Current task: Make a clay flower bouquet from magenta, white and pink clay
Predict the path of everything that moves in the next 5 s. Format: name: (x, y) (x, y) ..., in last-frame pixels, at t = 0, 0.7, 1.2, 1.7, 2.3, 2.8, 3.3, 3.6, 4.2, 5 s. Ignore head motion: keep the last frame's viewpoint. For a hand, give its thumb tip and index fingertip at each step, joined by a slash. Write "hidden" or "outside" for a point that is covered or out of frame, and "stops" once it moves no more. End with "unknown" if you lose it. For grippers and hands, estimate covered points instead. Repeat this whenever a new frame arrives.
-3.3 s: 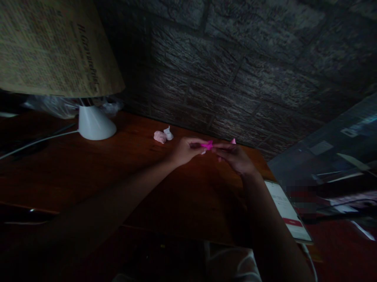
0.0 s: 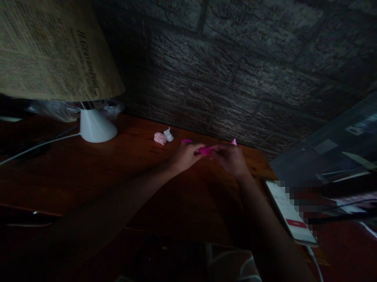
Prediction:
magenta clay petal piece: (205, 151) (204, 148) (206, 150) (208, 150) (210, 153) stops
right hand: (208, 151)/(204, 152) (206, 145)/(205, 148) (207, 147)/(205, 150) (208, 149)/(208, 143) (207, 154)/(205, 148) (210, 154)/(208, 149) (210, 153)/(207, 148) (209, 151)/(207, 148) (208, 154)/(204, 152) (207, 153)/(203, 152)

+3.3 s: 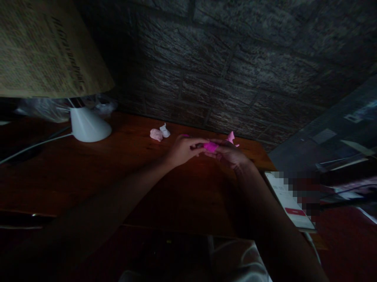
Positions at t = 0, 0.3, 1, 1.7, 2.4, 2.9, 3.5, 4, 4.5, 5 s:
right hand: (207, 146)/(204, 143) (206, 145)/(204, 142) (205, 148)/(201, 147) (203, 147)/(200, 146) (205, 148)/(201, 146) (203, 149)/(198, 146) (203, 150)/(197, 151) (200, 152)/(198, 151) (200, 154)/(198, 150) (205, 146)/(202, 143)

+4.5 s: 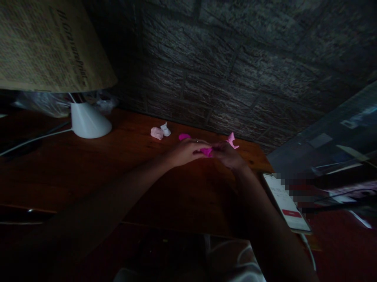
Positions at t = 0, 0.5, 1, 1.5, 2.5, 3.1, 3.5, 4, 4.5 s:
magenta clay petal piece: (207, 151) (206, 145) (205, 141) (204, 140) (202, 138) (203, 138) (203, 139) (205, 141) (207, 140)
left hand: (206, 155)/(214, 149) (206, 150)/(211, 143) (204, 147)/(207, 138) (206, 148)/(207, 137) (206, 147)/(205, 142) (204, 146)/(206, 143) (205, 146)/(207, 141) (206, 150)/(208, 149) (205, 148)/(210, 145)
right hand: (202, 153)/(199, 150) (207, 146)/(204, 142) (211, 142)/(207, 134) (213, 139)/(207, 136) (202, 142)/(202, 141) (203, 141)/(202, 140) (202, 142)/(202, 146) (206, 145)/(204, 144) (206, 147)/(201, 146)

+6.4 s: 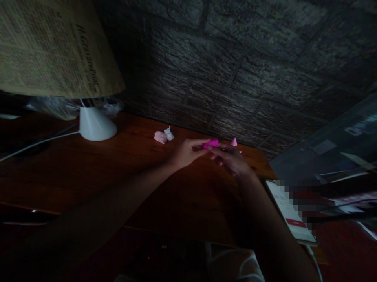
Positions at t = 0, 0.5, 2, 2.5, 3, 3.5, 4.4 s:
right hand: (207, 147)/(205, 147) (211, 146)/(208, 146) (213, 147)/(211, 148) (214, 145)/(212, 145) (214, 146)/(217, 143) (213, 147)/(213, 137) (211, 150)/(211, 135)

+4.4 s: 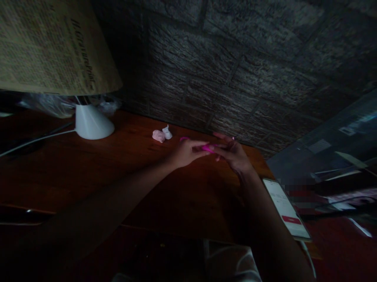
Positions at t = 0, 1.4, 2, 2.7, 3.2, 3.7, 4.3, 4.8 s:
left hand: (210, 154)/(213, 144) (208, 143)/(211, 140) (208, 145)/(211, 142) (210, 144)/(213, 140) (208, 142)/(210, 139) (210, 145)/(210, 143) (212, 147)/(212, 142) (215, 146)/(216, 142)
right hand: (210, 149)/(210, 134) (211, 146)/(209, 137) (209, 146)/(207, 138) (209, 146)/(209, 136) (214, 145)/(210, 134) (212, 145)/(208, 137) (213, 142)/(216, 143) (214, 142)/(217, 145)

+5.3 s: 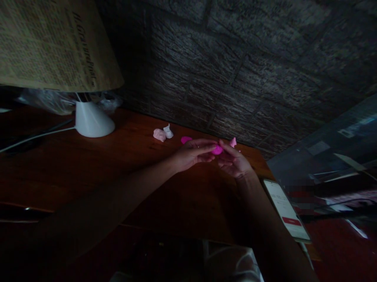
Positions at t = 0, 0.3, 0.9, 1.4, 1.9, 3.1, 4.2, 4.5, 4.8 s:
magenta clay petal piece: (217, 150) (217, 147) (218, 149) (217, 147) (216, 143) (211, 139) (213, 140) stops
left hand: (217, 148)/(219, 143) (215, 145)/(218, 141) (218, 153)/(221, 144) (216, 152)/(221, 144) (213, 149)/(216, 137) (208, 139)/(206, 126) (209, 139)/(212, 135) (208, 136)/(212, 135) (210, 141)/(214, 137)
right hand: (219, 141)/(222, 145) (218, 142)/(221, 145) (217, 144)/(221, 145) (217, 140)/(224, 142) (225, 133)/(217, 135) (210, 143)/(211, 128) (216, 140)/(215, 132) stops

